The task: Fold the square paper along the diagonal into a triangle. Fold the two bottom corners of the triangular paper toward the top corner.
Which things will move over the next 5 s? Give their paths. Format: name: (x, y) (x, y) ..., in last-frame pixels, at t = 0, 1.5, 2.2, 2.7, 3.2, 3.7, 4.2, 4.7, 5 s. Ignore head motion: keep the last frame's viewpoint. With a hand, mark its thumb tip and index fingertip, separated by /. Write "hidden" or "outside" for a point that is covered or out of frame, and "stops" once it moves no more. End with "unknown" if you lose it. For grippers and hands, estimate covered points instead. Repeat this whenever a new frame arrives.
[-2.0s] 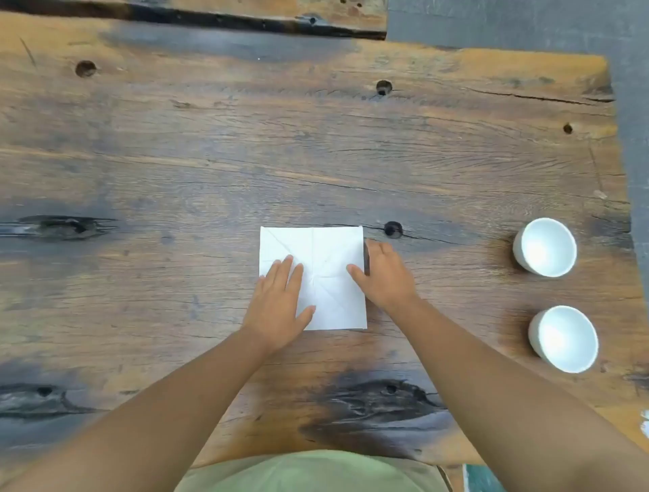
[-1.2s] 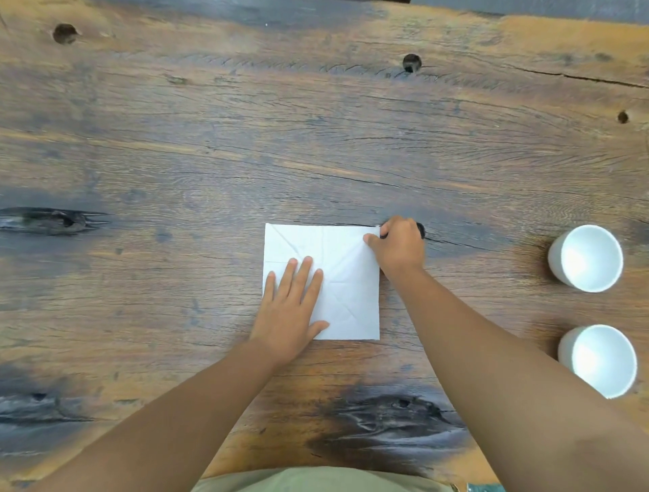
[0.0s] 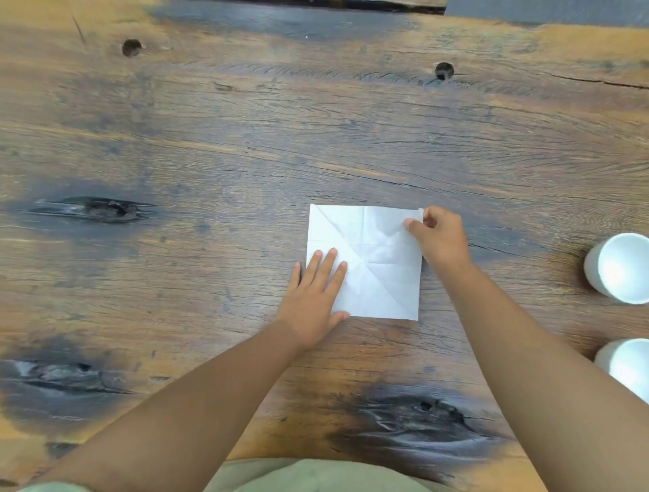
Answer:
white paper: (364, 262) (332, 284) (339, 279) (341, 287) (340, 287) (342, 286) (343, 292) (347, 288) (350, 287)
left hand: (346, 309)/(342, 260) (298, 356)/(292, 317) (324, 301)/(334, 250) (343, 321)/(317, 267) (336, 326)/(315, 269) (338, 322)/(325, 263) (338, 320)/(343, 261) stops
right hand: (407, 221)/(418, 233) (318, 331)/(312, 297) (338, 310)/(370, 285) (351, 311)/(362, 262) (351, 310)/(364, 263) (349, 308)/(366, 262) (348, 317)/(352, 264) (369, 314)/(381, 265) (402, 315)/(418, 266)

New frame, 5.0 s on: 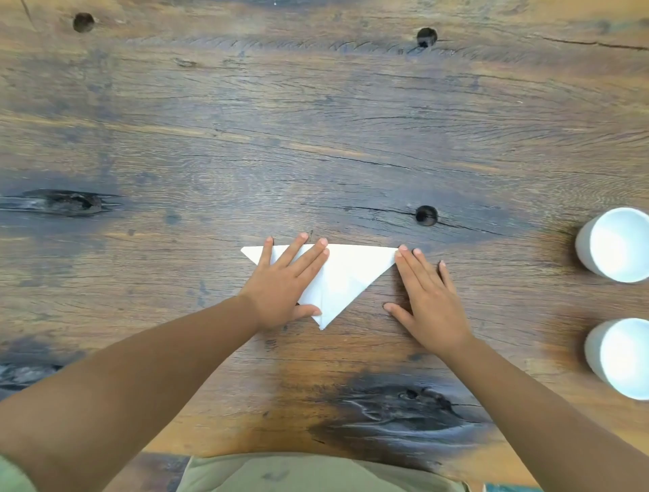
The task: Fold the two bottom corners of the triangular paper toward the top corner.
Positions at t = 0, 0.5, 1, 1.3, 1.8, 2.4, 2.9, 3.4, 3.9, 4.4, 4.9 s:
white paper: (331, 275) (330, 276) (325, 277) (320, 280) (319, 281) (317, 276) (316, 276) (325, 277) stops
left hand: (321, 309)/(323, 248) (322, 308)/(324, 248) (317, 306)/(313, 250) (314, 306)/(312, 254) (315, 305)/(309, 253) (281, 311)/(259, 257) (273, 312)/(249, 256) (290, 309)/(271, 255) (314, 292)/(310, 253) (321, 295)/(317, 254) (329, 301)/(326, 256)
right hand: (386, 302)/(401, 250) (385, 302)/(400, 249) (338, 297)/(344, 249) (322, 304)/(322, 252) (321, 303)/(322, 253) (320, 303)/(321, 252) (320, 304)/(321, 252) (337, 294)/(341, 248) (348, 293)/(355, 252) (339, 295)/(341, 256) (333, 272)/(333, 266)

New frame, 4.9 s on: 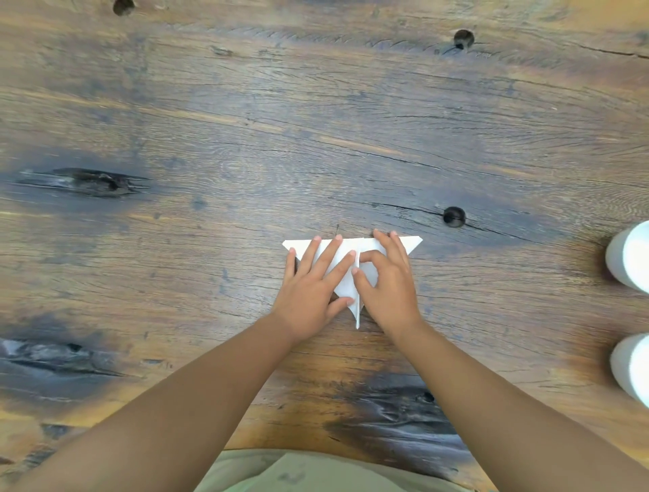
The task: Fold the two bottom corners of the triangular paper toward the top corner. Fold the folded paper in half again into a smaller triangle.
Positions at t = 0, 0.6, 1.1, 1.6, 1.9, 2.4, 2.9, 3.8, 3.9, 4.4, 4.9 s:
left hand: (352, 297)/(351, 251) (346, 262)/(354, 228) (335, 273)/(331, 271) (335, 261)/(331, 265) (327, 259)/(322, 263) (322, 261)/(310, 266) (317, 264)/(304, 265) (332, 286)/(354, 237) stops
right hand: (358, 268)/(358, 262) (361, 265)/(355, 263) (366, 269)/(359, 269) (372, 263)/(367, 265) (374, 256)/(373, 259) (375, 254)/(377, 254) (377, 258)/(376, 251) (363, 290)/(360, 244) (364, 290)/(361, 244) (393, 319)/(387, 274) (412, 343)/(408, 295)

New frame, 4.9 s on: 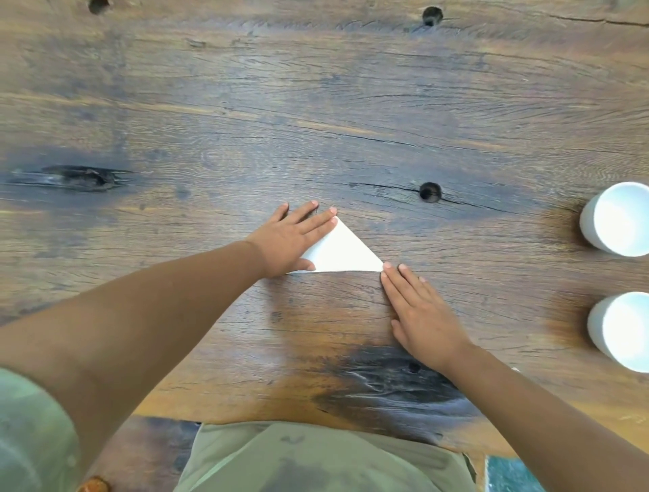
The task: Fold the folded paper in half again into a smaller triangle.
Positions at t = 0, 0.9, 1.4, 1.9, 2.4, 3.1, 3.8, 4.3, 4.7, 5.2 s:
white paper: (337, 253) (327, 255) (328, 254) (326, 252) (325, 252) (334, 250) (333, 249) (333, 249) (310, 255) (310, 254)
left hand: (314, 264)/(334, 216) (316, 266)/(325, 223) (315, 267)/(324, 225) (294, 296)/(300, 252) (283, 333)/(279, 278) (303, 271)/(296, 257) (327, 298)/(331, 256) (327, 302)/(328, 252) (293, 319)/(284, 271) (282, 325)/(276, 282)
right hand: (393, 315)/(387, 270) (340, 263)/(331, 218) (342, 265)/(331, 218) (343, 263)/(331, 217) (342, 263)/(331, 218) (364, 255)/(369, 233) (364, 257)/(373, 249) (366, 257)/(365, 258) (317, 278)/(317, 251) (315, 290)/(301, 260)

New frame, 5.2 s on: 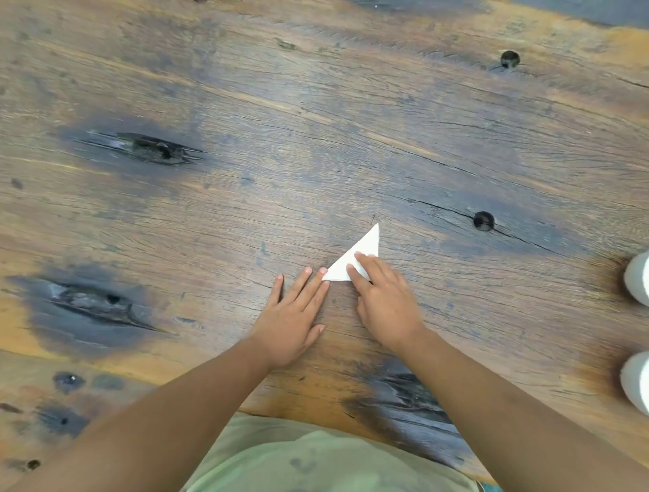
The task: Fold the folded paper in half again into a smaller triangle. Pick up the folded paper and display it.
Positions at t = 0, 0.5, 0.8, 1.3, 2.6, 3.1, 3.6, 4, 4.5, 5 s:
white paper: (361, 260) (362, 261) (365, 260) (369, 255) (375, 253) (376, 249) (370, 249) (376, 249) stops
left hand: (322, 324)/(323, 281) (337, 253)/(349, 219) (342, 258)/(383, 235) (338, 277)/(349, 242) (342, 300)/(340, 267) (360, 280)/(368, 243) (361, 281)/(365, 242) (365, 287)/(367, 241) (366, 286)/(368, 240) (372, 274)/(373, 232)
right hand: (362, 295)/(351, 264) (350, 312)/(339, 277) (333, 313)/(326, 270) (378, 333)/(367, 290) (408, 295)/(402, 273) (391, 278)/(384, 248) (381, 276)/(376, 237) (391, 285)/(409, 247) (401, 292)/(419, 255) (374, 275)/(385, 236)

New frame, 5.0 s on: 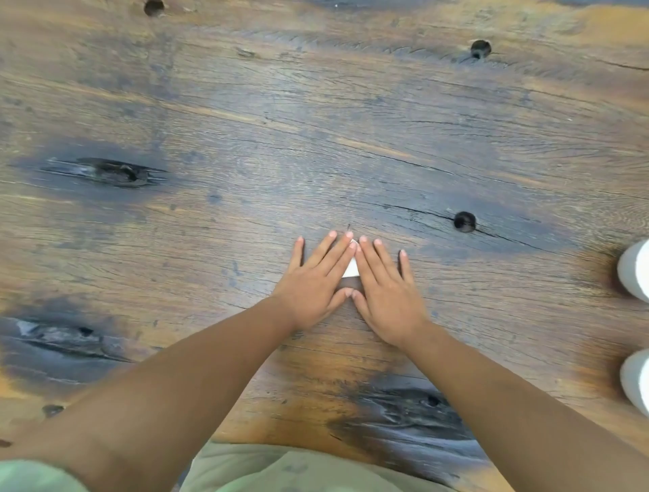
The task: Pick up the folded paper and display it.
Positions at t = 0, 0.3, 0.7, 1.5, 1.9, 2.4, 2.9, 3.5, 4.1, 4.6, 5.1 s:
white paper: (352, 265) (350, 263) (345, 260) (344, 262) (348, 260) (354, 261) (367, 272) (435, 241) hidden hidden hidden
left hand: (350, 287)/(349, 243) (347, 287)/(347, 244) (326, 303)/(325, 261) (315, 308)/(316, 270) (330, 262)/(321, 252) (343, 260)/(336, 260) (350, 271)/(338, 265) (388, 236)/(423, 243) unknown
right hand: (353, 288)/(361, 246) (353, 289)/(363, 249) (354, 289)/(363, 249) (354, 289)/(362, 248) (369, 256)/(368, 239) (360, 260)/(362, 240) (372, 271)/(371, 263) (463, 233)/(486, 254) unknown

